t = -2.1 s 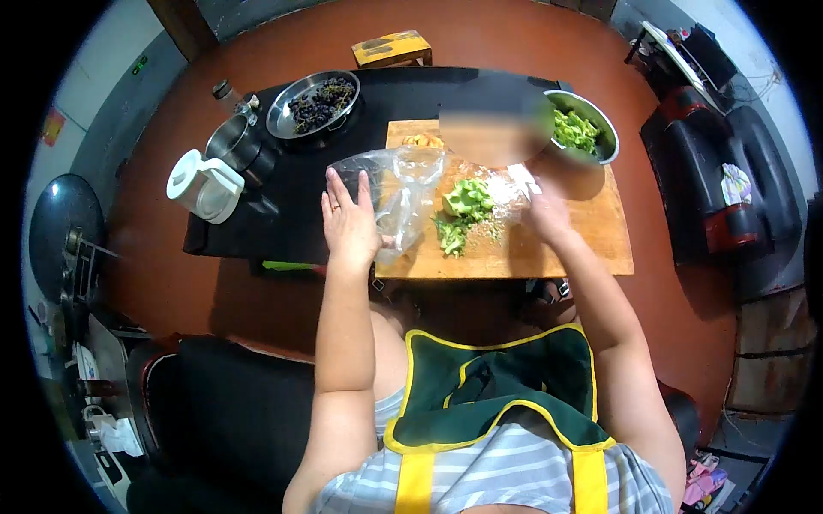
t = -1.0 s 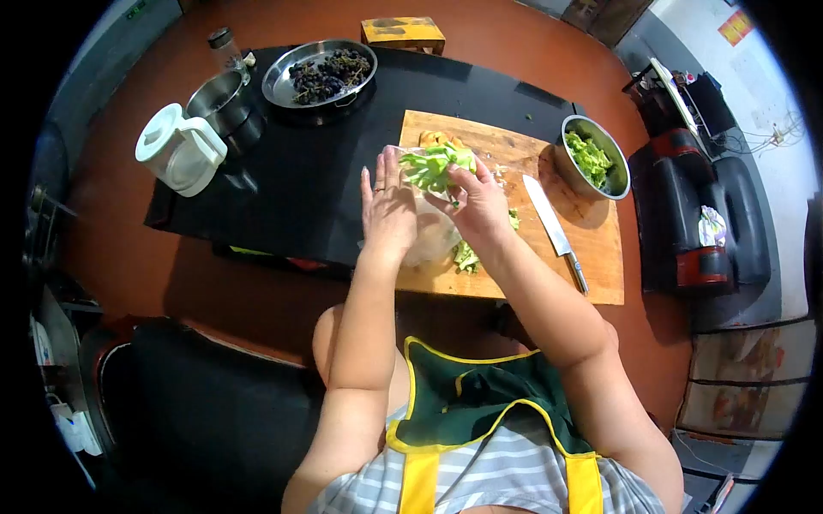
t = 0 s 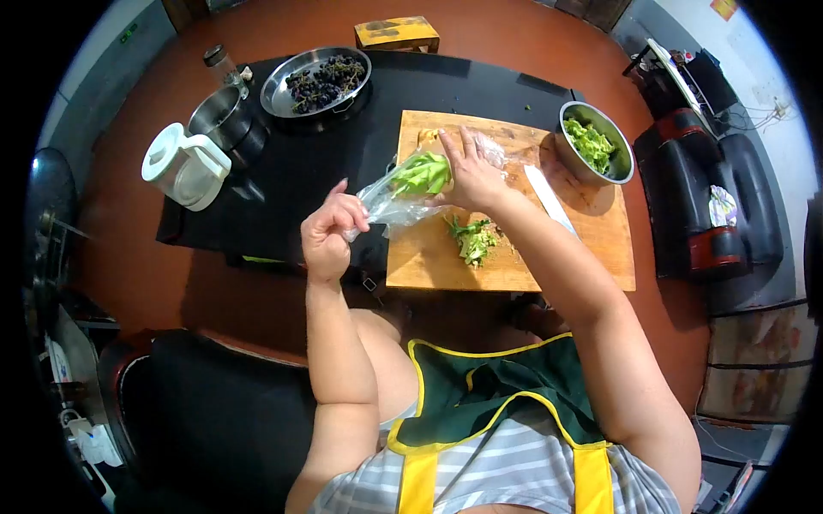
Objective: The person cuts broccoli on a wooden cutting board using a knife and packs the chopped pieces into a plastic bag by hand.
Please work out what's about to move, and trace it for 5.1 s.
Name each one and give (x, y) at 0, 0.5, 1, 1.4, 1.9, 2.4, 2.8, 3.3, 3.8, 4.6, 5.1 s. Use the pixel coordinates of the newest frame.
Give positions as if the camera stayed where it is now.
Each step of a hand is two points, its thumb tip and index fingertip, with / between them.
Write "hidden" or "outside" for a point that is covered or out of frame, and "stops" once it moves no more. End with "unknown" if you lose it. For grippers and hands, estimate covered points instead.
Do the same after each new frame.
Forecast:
clear plastic bag: (405, 195) (395, 203) (405, 192) (425, 190) (421, 199) (421, 199) (421, 199) (421, 199) (421, 199) (417, 174) (433, 168)
kitchen knife: (550, 202) (550, 202) (550, 202) (550, 202) (651, 228) (636, 244) (646, 268) (585, 290) (545, 288) (547, 250) (547, 224)
large broccoli stalk piece: (422, 176) (414, 188) (411, 197) (415, 191) (415, 191) (415, 191) (415, 191) (415, 191) (415, 191) hidden hidden
pile of chopped broccoli scraps: (475, 239) (475, 239) (475, 239) (475, 239) (475, 239) (510, 227) (509, 233) (501, 224) (471, 204) (444, 174) (447, 183)
left hand: (348, 219)/(349, 233) (311, 198)/(316, 186) (375, 233)/(357, 208) (414, 243)/(396, 177) (494, 241)/(455, 206) (520, 233)/(494, 206) (503, 238)/(466, 211) (521, 222)/(503, 213) (495, 196)/(471, 196) (429, 159)/(430, 140) (456, 153)/(452, 147)
right hand: (433, 202)/(440, 136) (444, 197)/(432, 144) (450, 139)/(447, 101) (574, 220)/(585, 209) (583, 241)/(584, 222) (584, 250)/(575, 232) (579, 287)/(582, 266) (531, 305)/(536, 281) (509, 307)/(508, 279) (492, 248)/(491, 210) (509, 252)/(508, 221)

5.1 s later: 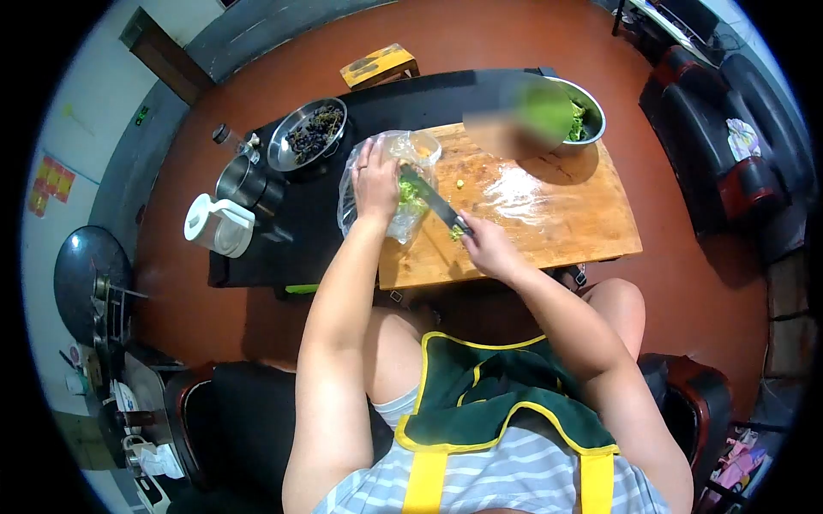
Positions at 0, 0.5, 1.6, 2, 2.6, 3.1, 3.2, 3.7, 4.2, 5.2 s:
kitchen knife: (436, 203) (502, 194) (574, 214) (561, 223) (487, 255) (517, 229) (497, 236) (505, 215) (565, 239) (485, 276)
left hand: (397, 167)/(397, 162) (423, 216)/(416, 214) (387, 156)/(367, 129) (380, 141)/(375, 140) (483, 256)/(438, 234) (484, 228)/(448, 203) (490, 231)/(458, 203) (468, 240)/(436, 214) (467, 239)/(447, 207) (462, 208)/(448, 198)
right hand: (464, 238)/(459, 211) (531, 216)/(530, 203) (593, 242)/(594, 226) (583, 261)/(586, 241) (504, 308)/(510, 281) (536, 272)/(540, 248) (527, 279)/(526, 255) (544, 244)/(537, 225) (588, 284)/(589, 260) (491, 307)/(495, 278)

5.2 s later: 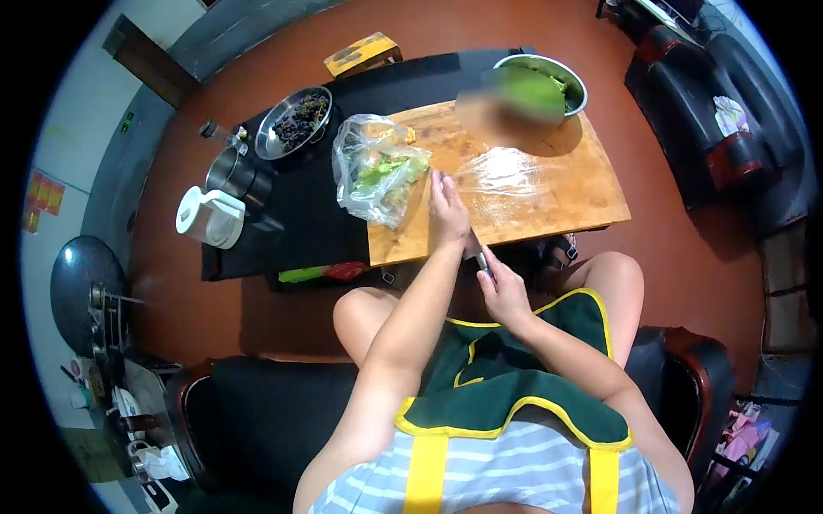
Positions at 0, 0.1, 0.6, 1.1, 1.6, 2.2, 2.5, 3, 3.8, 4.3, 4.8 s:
kitchen knife: (473, 244) (469, 229) (388, 166) (401, 176) (445, 173) (567, 226) (515, 236) (464, 242) (400, 190) (559, 209) (521, 252)
large broccoli stalk piece: (385, 172) (385, 172) (387, 172) (389, 172) (391, 172) (396, 170) (410, 168) (384, 174) stops
pile of chopped broccoli scraps: (396, 164) (396, 164) (397, 166) (398, 167) (400, 169) (412, 165) (422, 163) (401, 167) stops
left hand: (447, 178)/(433, 171) (442, 156)/(424, 147) (359, 139)/(360, 142) (398, 162)/(380, 151) (361, 161)/(355, 169) (364, 168)/(363, 175) (392, 161)/(396, 153) (459, 231)/(417, 209) (405, 180)/(380, 155) (363, 168)/(364, 170) (448, 247)/(417, 219)
right hand: (481, 275)/(484, 246) (477, 261)/(480, 231) (403, 183)/(397, 178) (414, 186)/(406, 176) (492, 195)/(475, 181) (580, 274)/(585, 253) (533, 285)/(537, 262) (492, 287)/(492, 263) (428, 212)/(421, 198) (577, 257)/(579, 237) (542, 306)/(545, 281)

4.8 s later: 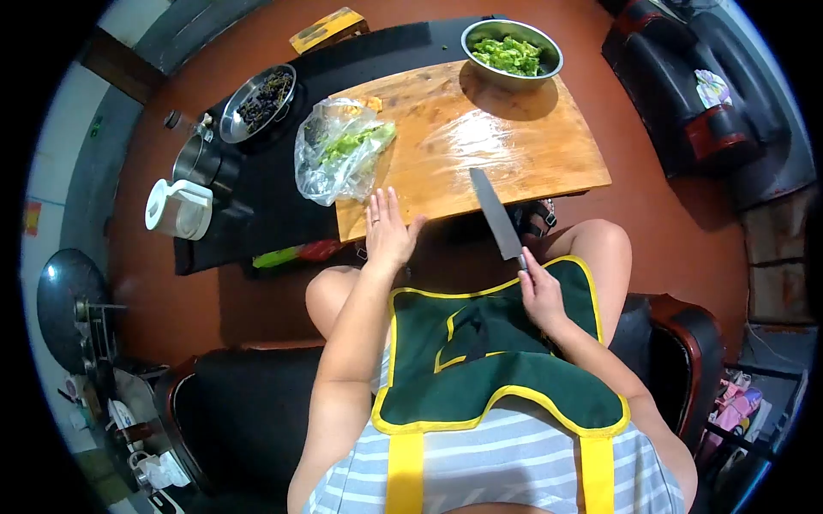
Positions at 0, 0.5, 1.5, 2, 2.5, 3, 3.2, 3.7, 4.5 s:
clear plastic bag: (342, 152) (342, 152) (340, 149) (346, 148) (345, 144) (336, 132) (327, 124) (324, 127) (326, 140)
kitchen knife: (498, 218) (429, 245) (432, 142) (528, 138) (523, 131) hidden hidden hidden hidden
large broccoli stalk piece: (352, 144) (352, 144) (358, 141) (364, 139) (369, 135) (357, 122) (337, 118) (329, 125) (334, 140)
pile of chopped broccoli scraps: (368, 136) (368, 136) (371, 137) (376, 134) (379, 131) (366, 120) (350, 115) (340, 119) (348, 135)
left hand: (419, 217)/(386, 190) (431, 208)/(384, 190) (333, 138)/(328, 140) (342, 136)/(336, 142) (343, 142)/(342, 147) (337, 129)/(336, 127) (335, 122)/(335, 120) (319, 134)/(318, 133) (317, 175)/(319, 174)
right hand: (523, 274)/(525, 248) (454, 278)/(452, 251) (480, 177)/(472, 159) (566, 185)/(550, 161) (555, 167)/(550, 150) (445, 87)/(440, 78) (436, 52)/(435, 49) (377, 31)/(378, 22) (328, 56)/(326, 54)

